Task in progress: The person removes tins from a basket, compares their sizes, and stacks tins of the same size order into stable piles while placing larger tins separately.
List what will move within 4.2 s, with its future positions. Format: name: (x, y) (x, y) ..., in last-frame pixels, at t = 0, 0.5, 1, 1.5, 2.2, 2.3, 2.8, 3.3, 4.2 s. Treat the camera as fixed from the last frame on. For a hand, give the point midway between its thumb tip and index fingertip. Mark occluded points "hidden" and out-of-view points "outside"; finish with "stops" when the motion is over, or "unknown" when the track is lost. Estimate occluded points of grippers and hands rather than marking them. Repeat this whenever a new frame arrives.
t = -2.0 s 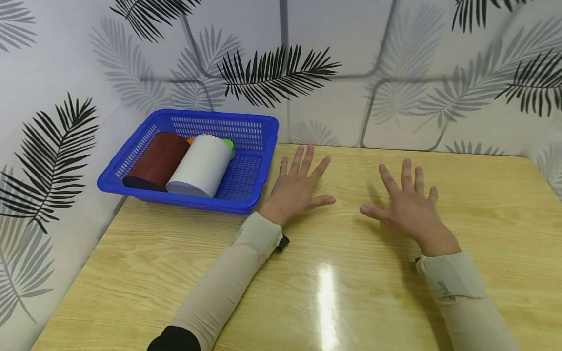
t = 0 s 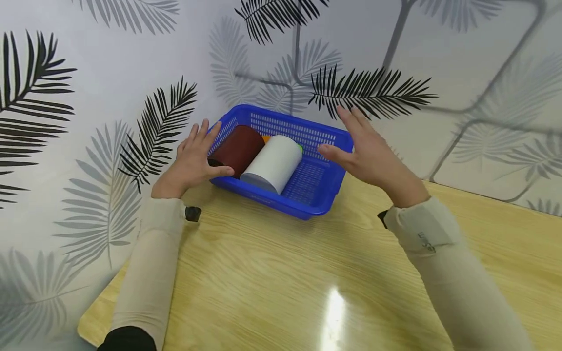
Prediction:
large white tin: (273, 165) (273, 165) (270, 167) (284, 172) (297, 174) (296, 174) (296, 165) (301, 145) (344, 148)
right hand: (327, 131) (287, 116) (278, 134) (289, 147) (292, 148) (293, 150) (291, 145) (301, 124) (348, 141)

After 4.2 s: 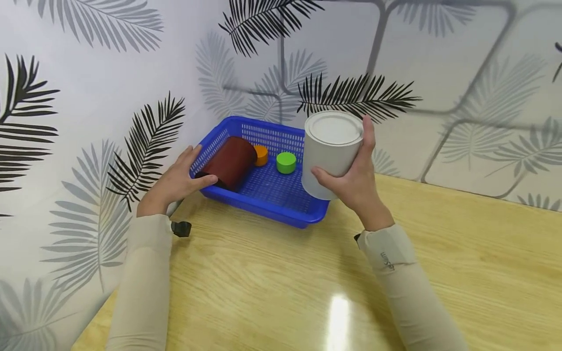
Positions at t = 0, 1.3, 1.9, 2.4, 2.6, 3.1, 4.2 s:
large white tin: (330, 155) (399, 154) (443, 155) (461, 163) (470, 168) (479, 184) (481, 188)
right hand: (335, 147) (396, 145) (439, 145) (457, 152) (465, 156) (475, 168) (482, 179)

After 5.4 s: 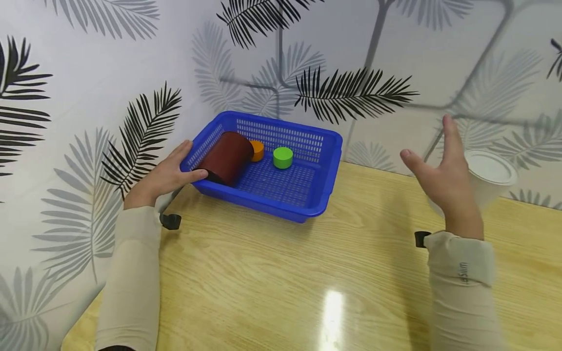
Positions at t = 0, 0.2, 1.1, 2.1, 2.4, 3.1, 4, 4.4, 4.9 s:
right hand: (416, 136) (393, 136) (334, 133) (297, 120) (288, 120) (270, 139) (260, 156) (257, 147) (247, 143)

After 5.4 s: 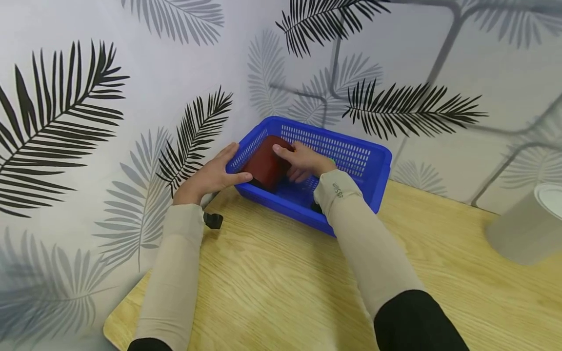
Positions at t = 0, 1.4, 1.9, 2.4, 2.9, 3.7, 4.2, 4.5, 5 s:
large dark red tin: (269, 163) (273, 161) (274, 158) (287, 142) (335, 136) (408, 165) (465, 178) (506, 196) outside
right hand: (282, 153) (280, 139) (279, 138) (296, 122) (340, 119) (395, 151) (429, 165) (460, 182) (525, 238)

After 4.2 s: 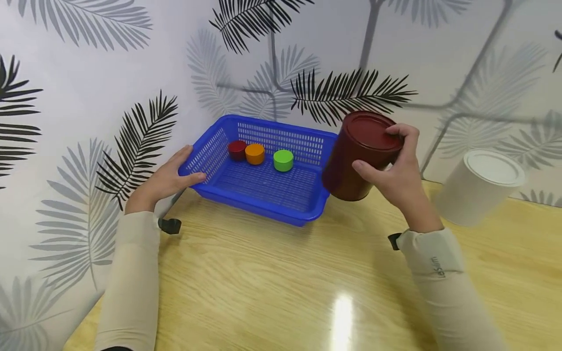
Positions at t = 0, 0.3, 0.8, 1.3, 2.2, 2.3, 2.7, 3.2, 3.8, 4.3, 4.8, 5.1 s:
large dark red tin: (362, 156) (396, 168) (458, 215) (496, 237) (499, 242) stops
small green tin: (283, 160) (283, 160) (283, 160) (283, 160) (283, 160) (283, 160) (283, 160) (283, 160) (283, 160) (283, 160) (287, 172) (284, 175)
right hand: (365, 148) (396, 161) (459, 207) (502, 236) (466, 174) (456, 167) (406, 143) (337, 151) (276, 133) (271, 146) (279, 165) (280, 169)

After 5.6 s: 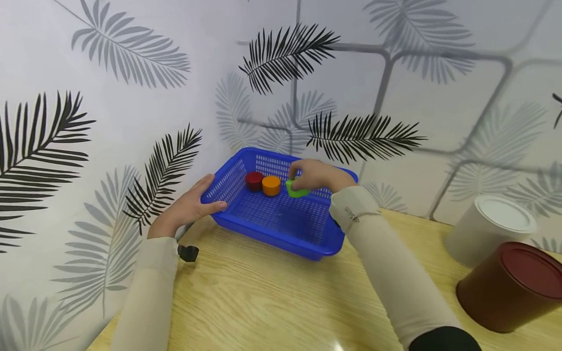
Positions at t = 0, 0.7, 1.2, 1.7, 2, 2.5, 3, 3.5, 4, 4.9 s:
small green tin: (297, 188) (342, 186) (390, 203) (401, 206) (401, 211) (398, 218) (392, 221) stops
right hand: (292, 184) (333, 184) (376, 199) (390, 207) (389, 214) (387, 212) (359, 191) (302, 164) (284, 166) (279, 190)

